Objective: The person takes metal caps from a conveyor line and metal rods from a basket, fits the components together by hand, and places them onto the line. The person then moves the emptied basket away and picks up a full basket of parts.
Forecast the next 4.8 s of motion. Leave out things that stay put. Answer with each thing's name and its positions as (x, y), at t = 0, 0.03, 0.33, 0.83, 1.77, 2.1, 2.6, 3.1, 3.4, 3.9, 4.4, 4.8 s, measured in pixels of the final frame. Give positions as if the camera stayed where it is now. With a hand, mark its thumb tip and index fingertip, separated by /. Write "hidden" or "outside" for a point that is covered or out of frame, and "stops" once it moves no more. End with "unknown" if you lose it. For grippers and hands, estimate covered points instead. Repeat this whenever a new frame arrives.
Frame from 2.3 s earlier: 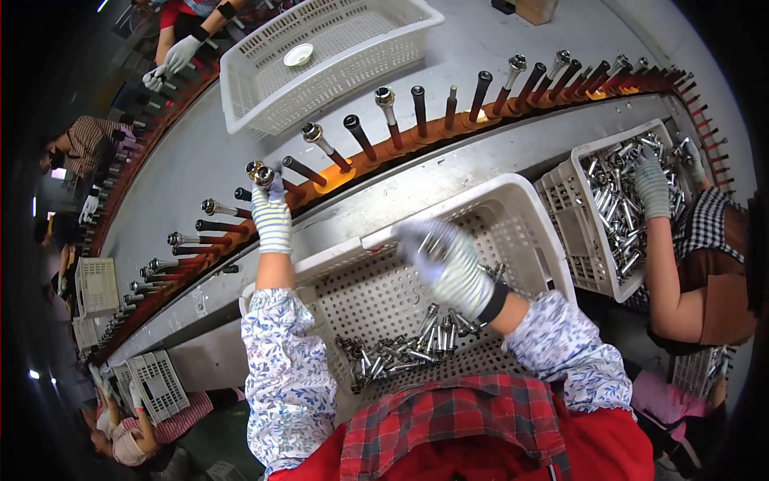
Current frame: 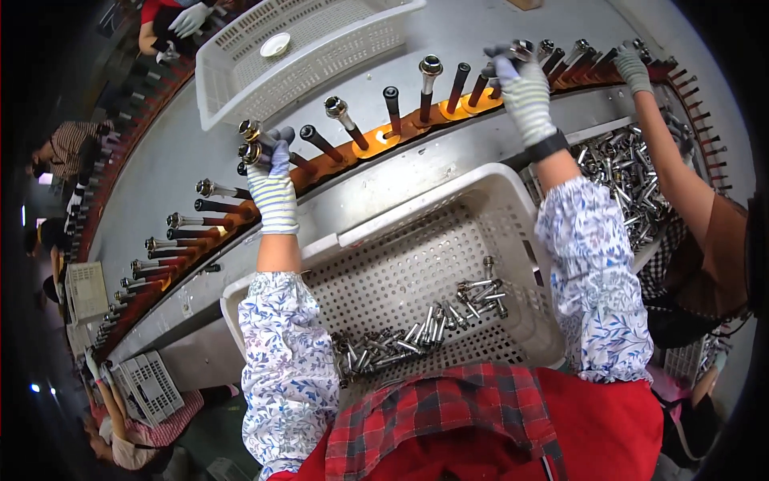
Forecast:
chrome tube fitting with flared head: (251, 153) (250, 159) (217, 212) hidden hidden hidden hidden hidden hidden hidden hidden hidden
chrome tube fitting with flared head: (520, 52) (505, 51) (424, 56) hidden hidden hidden hidden hidden hidden hidden hidden hidden
chrome tube fitting with flared head: hidden hidden hidden hidden (368, 267) (324, 105) (253, 158) (340, 156) (308, 111) hidden hidden hidden
chrome tube fitting with flared head: hidden hidden hidden hidden (427, 279) (453, 319) (461, 295) (489, 245) (491, 233) (488, 212) (378, 79) (325, 107)
chrome tube fitting with flared head: hidden hidden hidden hidden hidden (492, 254) (499, 227) (543, 200) (541, 191) (545, 189) (538, 188) (559, 62)
left hand: (284, 145)/(277, 135) (281, 150)/(273, 140) (237, 205)/(232, 198) (407, 335)/(411, 323) (384, 301)/(383, 283) (348, 108)/(338, 90) (273, 146)/(269, 136) (410, 136)/(400, 110) (348, 92)/(344, 85) (383, 197)/(350, 153) (399, 75)/(401, 63) (345, 104)/(348, 103)
right hand: (495, 62)/(486, 61) (486, 60)/(478, 59) (415, 82)/(413, 77) (421, 295)/(414, 288) (438, 288)/(439, 273) (470, 286)/(456, 284) (489, 254)/(472, 252) (527, 211)/(506, 213) (523, 203)/(502, 204) (528, 195)/(513, 190) (521, 190)/(494, 198) (534, 58)/(529, 60)

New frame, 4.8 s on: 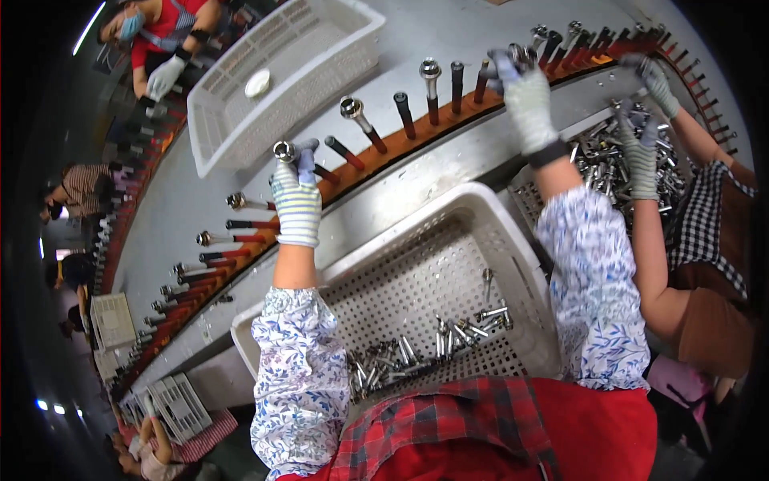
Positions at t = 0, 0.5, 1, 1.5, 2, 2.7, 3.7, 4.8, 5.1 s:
chrome tube fitting with flared head: hidden hidden hidden hidden (209, 257) (222, 201) hidden hidden hidden
chrome tube fitting with flared head: hidden hidden hidden hidden (349, 378) (408, 355) (419, 351) (395, 359) (416, 343)
chrome tube fitting with flared head: hidden hidden hidden hidden hidden hidden (368, 326) (356, 323) (220, 234)
left hand: (304, 148)/(308, 144) (269, 323)/(267, 314) (277, 374)/(264, 362) (288, 383)/(289, 373) (201, 258)/(196, 240) (207, 196)/(203, 184) (379, 340)/(381, 302) (366, 347)/(366, 316) (245, 234)/(242, 218)
right hand: (490, 58)/(490, 60) (336, 230)/(329, 210) (330, 374)/(325, 365) (336, 378)/(337, 371) (364, 378)/(355, 359) (430, 354)/(417, 329) (407, 365)/(387, 346) (400, 358)/(377, 359) (394, 358)/(385, 337)

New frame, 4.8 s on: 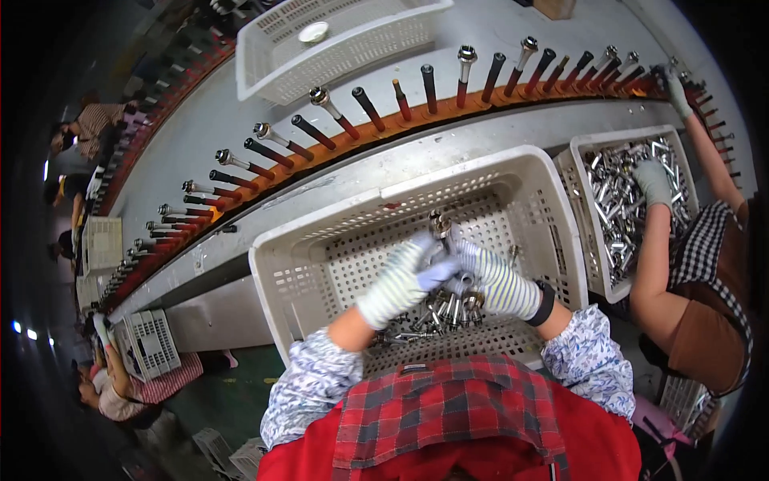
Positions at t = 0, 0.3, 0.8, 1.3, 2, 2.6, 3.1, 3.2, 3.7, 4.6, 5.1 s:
chrome tube fitting with flared head: (464, 280) (489, 265) (509, 205) (512, 224) hidden hidden hidden hidden hidden hidden hidden
chrome tube fitting with flared head: (439, 231) (332, 104) (273, 134) hidden hidden hidden hidden hidden hidden hidden hidden
chrome tube fitting with flared head: hidden hidden (481, 233) (471, 262) (274, 130) hidden hidden hidden hidden hidden hidden
bunch of chrome tube fittings: hidden hidden hidden hidden hidden hidden (404, 290) (407, 286) (378, 148) (274, 130) (358, 97)
pair of chrome tube fittings: hidden hidden hidden hidden hidden hidden hidden hidden (472, 251) (468, 239) (470, 234)
left hand: (446, 255)/(446, 229) (362, 110)/(360, 99) (301, 145)/(284, 136) (439, 246)/(460, 232) (292, 143)/(292, 136) (380, 299)/(373, 286) (402, 302)/(397, 288) (402, 301)/(399, 287) (402, 164)/(402, 149) (300, 124)/(296, 116) (386, 103)/(389, 89)
right hand: (467, 282)/(447, 275) (468, 275)/(456, 257) (488, 224)/(471, 219) (487, 239)/(464, 253) (449, 71)/(459, 63) (420, 265)/(404, 260) (425, 295)/(421, 289) (427, 293)/(423, 288) (482, 269)/(473, 234) (489, 254)/(482, 217) (484, 253)/(480, 214)

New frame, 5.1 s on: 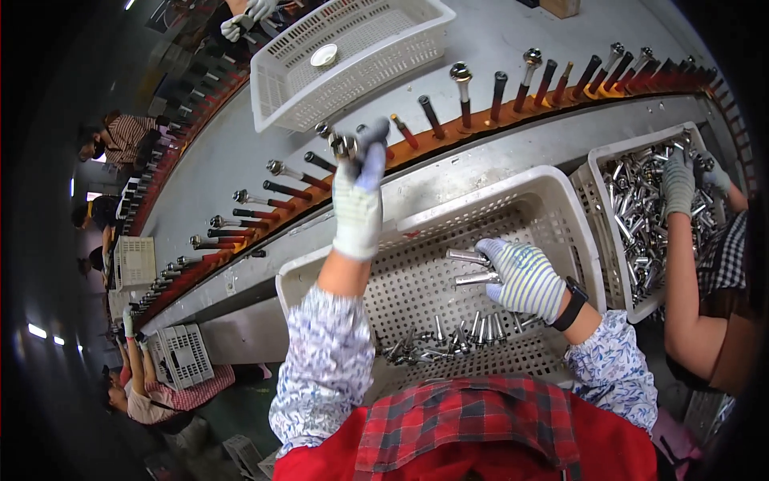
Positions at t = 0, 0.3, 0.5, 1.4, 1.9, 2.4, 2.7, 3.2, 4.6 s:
bunch of chrome tube fittings: (344, 147) (313, 132) (311, 155) hidden hidden hidden hidden hidden hidden
pair of chrome tube fittings: (473, 267) (480, 247) (482, 245) (523, 220) (530, 94) hidden hidden hidden hidden
chrome tube fitting with flared head: hidden hidden hidden (417, 186) (286, 160) hidden hidden hidden hidden
left hand: (371, 150)/(374, 132) (337, 129)/(339, 118) (336, 153)/(332, 145) (434, 189)/(441, 162) (309, 149)/(314, 143) (291, 213)/(280, 203) (441, 338)/(451, 330) (455, 327)/(453, 322) (291, 189)/(290, 181)
right hand: (488, 285)/(483, 245) (499, 266)/(494, 225) (498, 264)/(495, 224) (512, 227)/(514, 210) (504, 99)/(498, 92) (438, 160)/(437, 147) (478, 330)/(463, 323) (478, 328)/(474, 323) (477, 282)/(473, 269)

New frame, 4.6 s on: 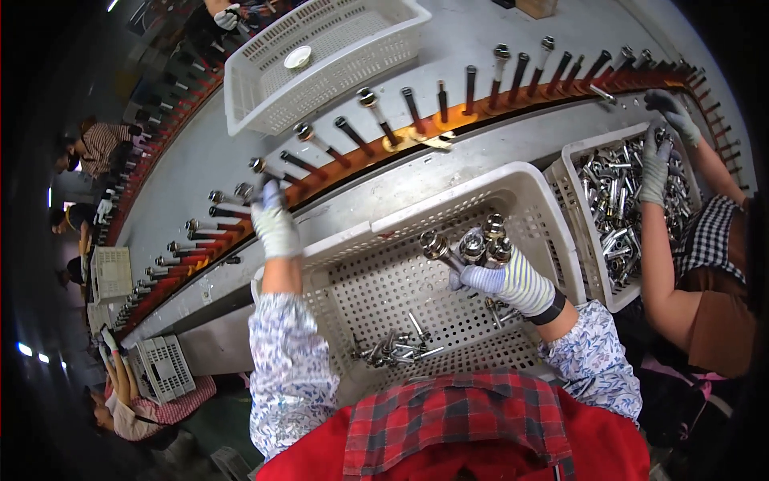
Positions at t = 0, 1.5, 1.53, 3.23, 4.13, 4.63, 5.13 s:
chrome tube fitting with flared head: (437, 249) (432, 253) (425, 246) (321, 277) (381, 88) hidden hidden
pair of chrome tube fittings: (484, 247) (482, 248) (479, 248) (333, 119) hidden hidden hidden
left hand: (266, 185)/(265, 178) (463, 249)/(461, 216) (459, 245)/(458, 213) (351, 278)/(363, 271) (394, 100)/(395, 93) (325, 155)/(327, 151) (383, 337)/(389, 326)
right hand: (460, 278)/(456, 266) (465, 266)/(449, 233) (465, 263)/(448, 232) (324, 122)/(322, 117) (554, 47)/(548, 39) (462, 71)/(470, 81) (426, 262)/(403, 260)

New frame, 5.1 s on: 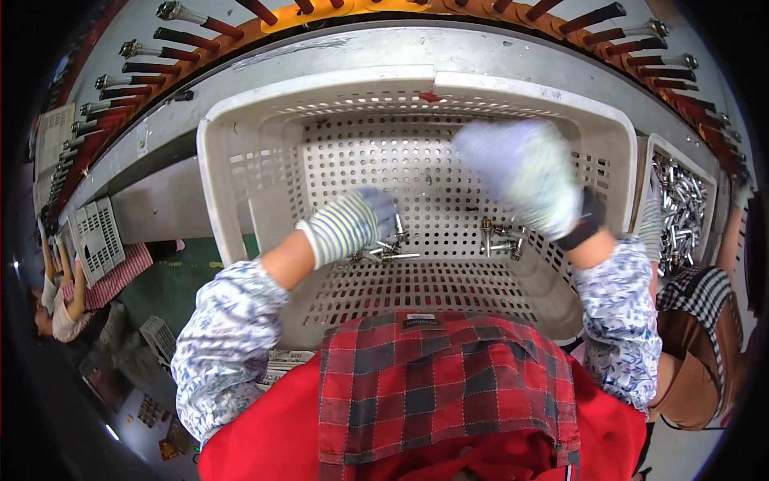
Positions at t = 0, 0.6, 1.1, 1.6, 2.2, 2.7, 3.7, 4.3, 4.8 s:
chrome tube fitting with flared head: hidden hidden (412, 110) outside outside hidden hidden hidden hidden
chrome tube fitting with flared head: hidden hidden (551, 174) (721, 174) (673, 40) outside hidden hidden hidden
chrome tube fitting with flared head: hidden hidden hidden hidden hidden hidden hidden (466, 135) outside
left hand: (380, 229)/(390, 216) (348, 235)/(349, 233) (430, 138)/(433, 106) outside outside (348, 225)/(350, 218) (380, 276)/(399, 265) (456, 166)/(467, 133) outside
right hand: (497, 157)/(470, 139) (430, 222)/(434, 218) (509, 155)/(518, 134) (710, 137)/(700, 121) (647, 17)/(630, 6) outside (364, 148)/(343, 135) (407, 248)/(406, 241) (428, 246)/(427, 236)

